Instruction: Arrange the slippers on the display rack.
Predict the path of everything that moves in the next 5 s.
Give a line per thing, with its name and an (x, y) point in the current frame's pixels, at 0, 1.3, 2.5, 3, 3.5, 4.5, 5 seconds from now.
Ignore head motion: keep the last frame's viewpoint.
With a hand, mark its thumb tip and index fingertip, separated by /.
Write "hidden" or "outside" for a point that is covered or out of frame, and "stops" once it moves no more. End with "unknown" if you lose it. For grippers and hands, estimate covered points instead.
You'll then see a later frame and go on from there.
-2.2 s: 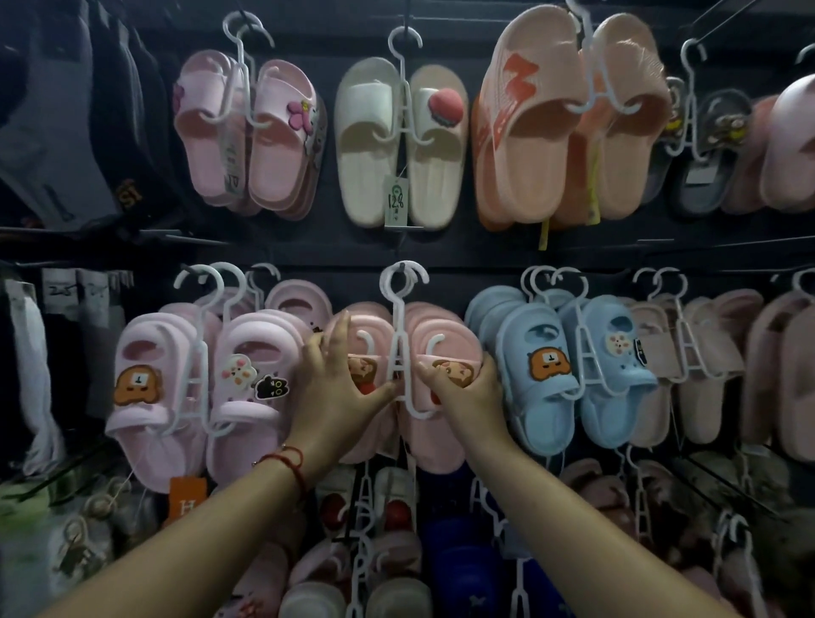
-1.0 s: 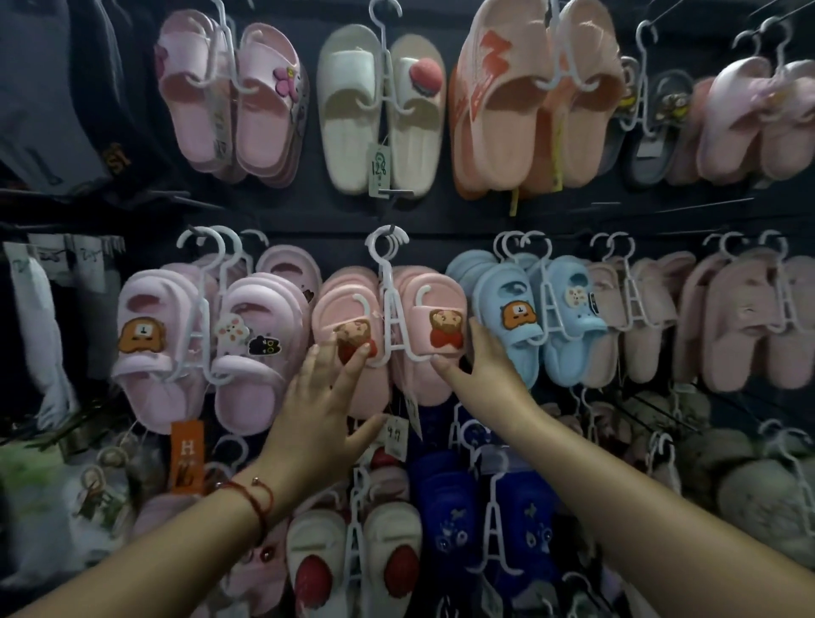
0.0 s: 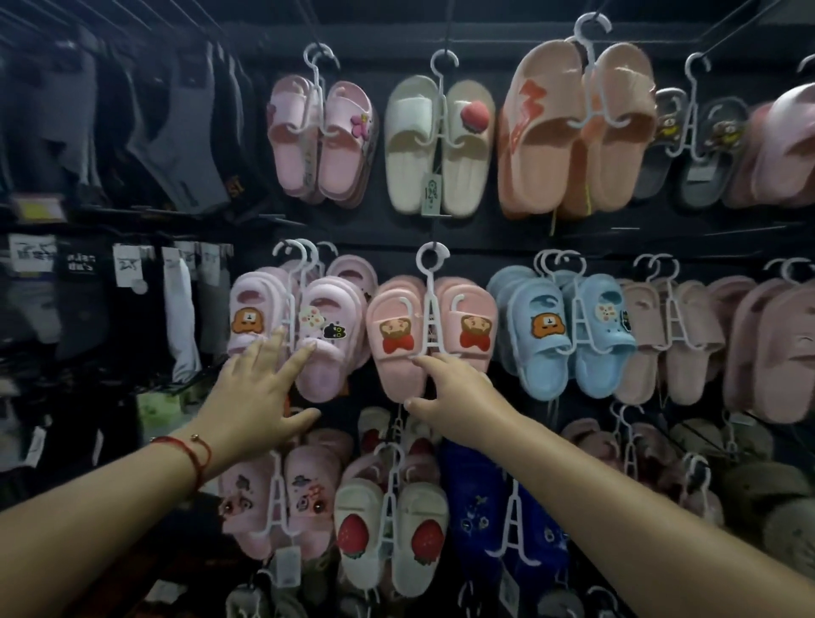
pink clogs with small charms: (278, 499) (278, 499) (278, 499) (278, 499) (278, 499) (281, 491) (294, 490)
left hand: (319, 410)/(306, 344) (276, 347)/(292, 291) (249, 301)/(238, 288) (278, 320)/(248, 285) (273, 324)/(253, 299) (231, 515)/(247, 457) (257, 530)/(266, 465)
right hand: (404, 395)/(413, 347) (327, 330)/(316, 286) (304, 306)/(361, 284) (290, 300)/(353, 291) (297, 309)/(361, 313) (275, 470)/(302, 437) (265, 515)/(290, 468)

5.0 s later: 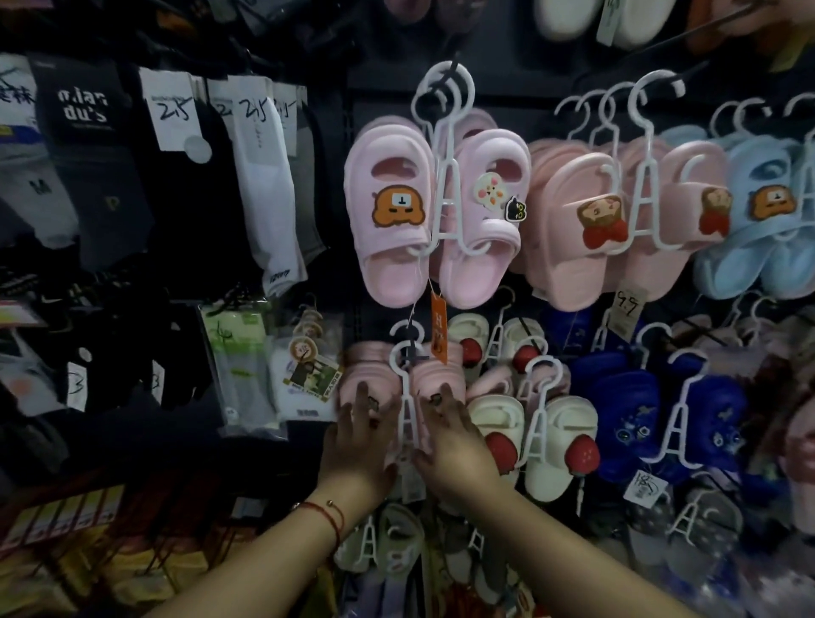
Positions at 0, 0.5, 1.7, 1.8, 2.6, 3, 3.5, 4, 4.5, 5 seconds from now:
pink clogs with small charms: (406, 410) (408, 387) (402, 367) stops
white slides with strawberries: (535, 446) (535, 446) (535, 446) (535, 446) (535, 446) (533, 437) (525, 446) (522, 422) (511, 404) (519, 413)
left hand: (398, 461)/(394, 390) (412, 417)/(401, 366) (405, 379)/(399, 334) (406, 376)/(400, 333) (411, 390)/(376, 341) (452, 438)/(444, 376) (497, 508)/(517, 431) (523, 460)/(524, 400) (512, 427)/(505, 368) (516, 418)/(467, 386)
right hand: (412, 446)/(423, 391) (409, 412)/(418, 359) (405, 382)/(416, 328) (402, 381)/(413, 333) (409, 377)/(426, 362) (495, 437)/(485, 391) (573, 483)/(564, 411) (555, 447)/(553, 386) (542, 417)/(534, 368) (538, 420)/(561, 376)

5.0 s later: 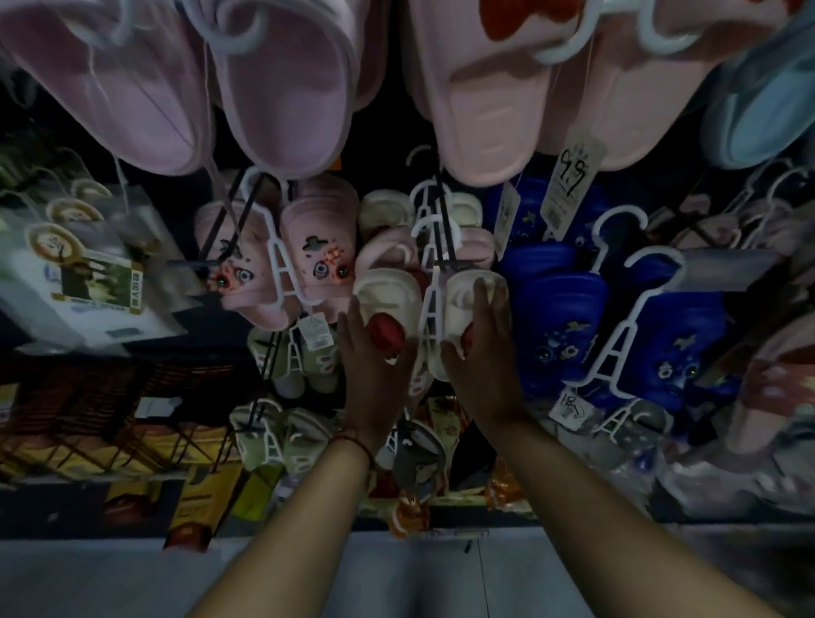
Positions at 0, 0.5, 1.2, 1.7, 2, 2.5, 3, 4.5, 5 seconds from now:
dark blue clogs with charms: (614, 347) (614, 347) (614, 347) (607, 343) (601, 337) (576, 306) (573, 288) (592, 315) (597, 316)
left hand: (415, 335)/(352, 294) (424, 318)/(357, 289) (418, 429)/(392, 352) (539, 475)/(520, 378) (604, 430)/(603, 354) (579, 353)/(594, 294) (593, 323)/(590, 261) (601, 405)/(586, 327) (797, 497)/(772, 392)
right hand: (444, 338)/(481, 282) (447, 313)/(506, 285) (456, 410)/(483, 342) (587, 437)/(627, 366) (651, 416)/(705, 349) (630, 350)/(687, 292) (620, 312)/(657, 254) (661, 359)/(692, 311) outside

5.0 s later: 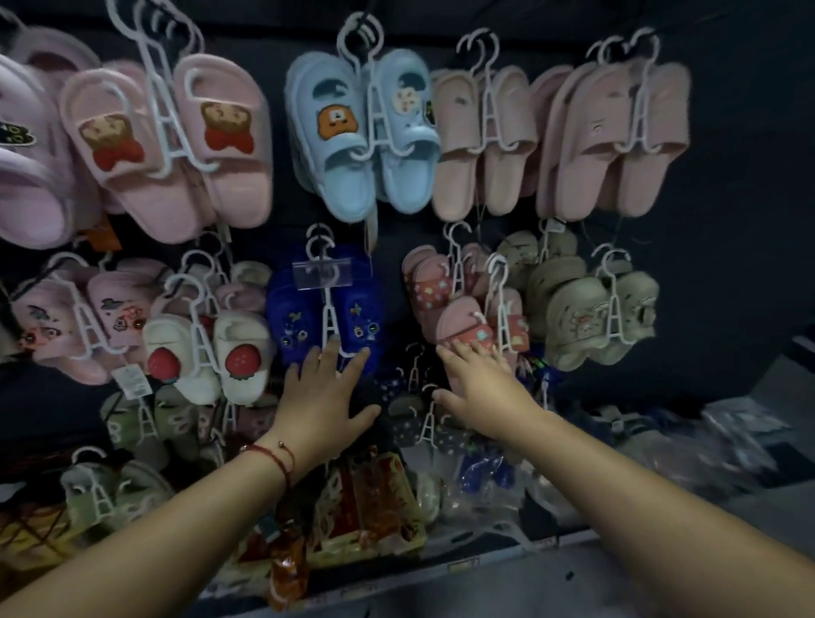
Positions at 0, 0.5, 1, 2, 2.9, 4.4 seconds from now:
pink slides with red patterned straps: (488, 338) (488, 338) (486, 341) (473, 338) (482, 325) (467, 332)
left hand: (382, 400)/(365, 340) (479, 391)/(470, 335) (492, 384)/(492, 330) (479, 344)/(463, 312) (468, 316)/(440, 290) (455, 304)/(431, 295)
right hand: (432, 385)/(439, 337) (516, 372)/(523, 331) (512, 352)/(520, 323) (495, 344)/(494, 306) (500, 314)/(519, 289) (497, 300)/(491, 302)

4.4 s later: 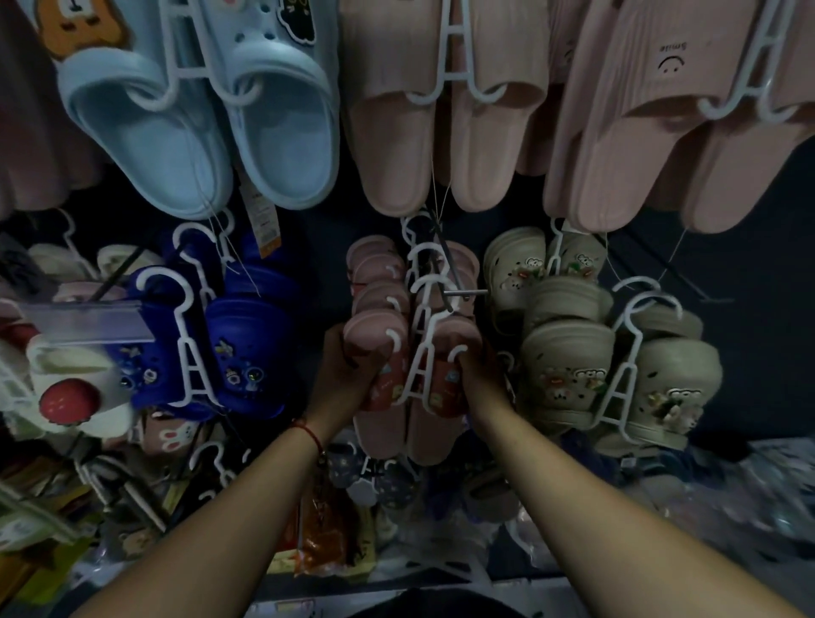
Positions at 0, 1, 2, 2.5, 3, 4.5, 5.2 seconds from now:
beige clogs with cartoon charms: (620, 382) (620, 382) (620, 382) (609, 382) (602, 362) (560, 336) (566, 343)
left hand: (388, 346)/(360, 325) (421, 379)/(359, 343) (542, 441)/(512, 353) (610, 427)/(607, 342) (604, 398)/(596, 322) (602, 323)/(546, 288) (615, 354)/(542, 302)
right hand: (460, 339)/(462, 331) (431, 374)/(483, 346) (577, 447)/(581, 369) (670, 428)/(694, 353) (651, 378)/(699, 315) (647, 308)/(632, 301) (629, 355)/(624, 351)

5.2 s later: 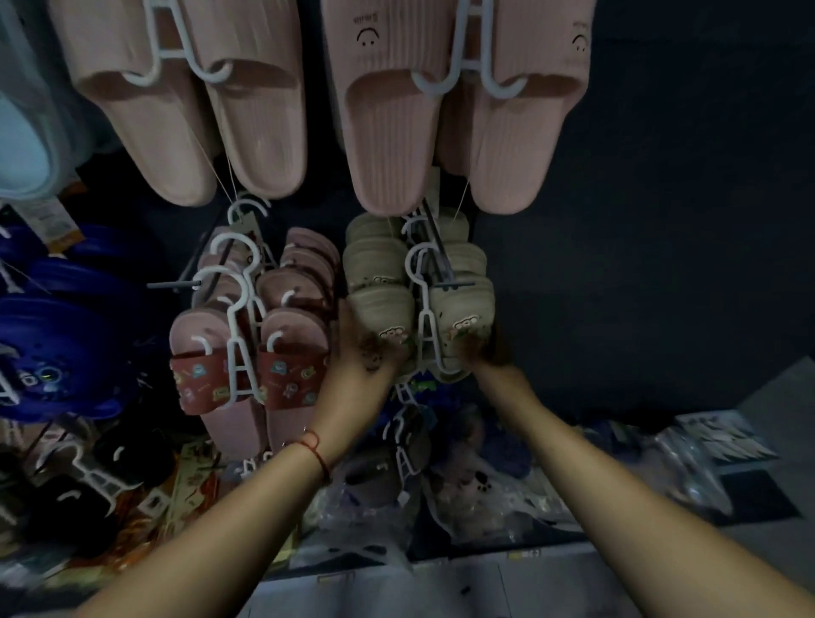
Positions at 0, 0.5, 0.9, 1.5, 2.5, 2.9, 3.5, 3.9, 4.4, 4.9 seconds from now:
plain brown slides: (395, 465) (395, 465) (395, 465) (395, 454) (399, 437) (389, 436) (400, 448) (396, 430) (395, 444) (374, 479)
left hand: (407, 341)/(346, 290) (366, 506)/(360, 441) (365, 546)/(376, 480) (370, 486)/(377, 446) (391, 460)/(386, 420) (393, 460)/(345, 416) (390, 455)/(381, 431) (402, 453)/(356, 416) (392, 470)/(342, 429) (351, 545)/(338, 506)
right hand: (452, 341)/(467, 336) (433, 469)/(455, 419) (417, 482)/(420, 441) (411, 463)/(413, 430) (411, 423)/(413, 402) (405, 435)/(441, 392) (414, 447)/(434, 407) (410, 418)/(445, 391) (413, 437)/(445, 403) (372, 506)/(388, 466)

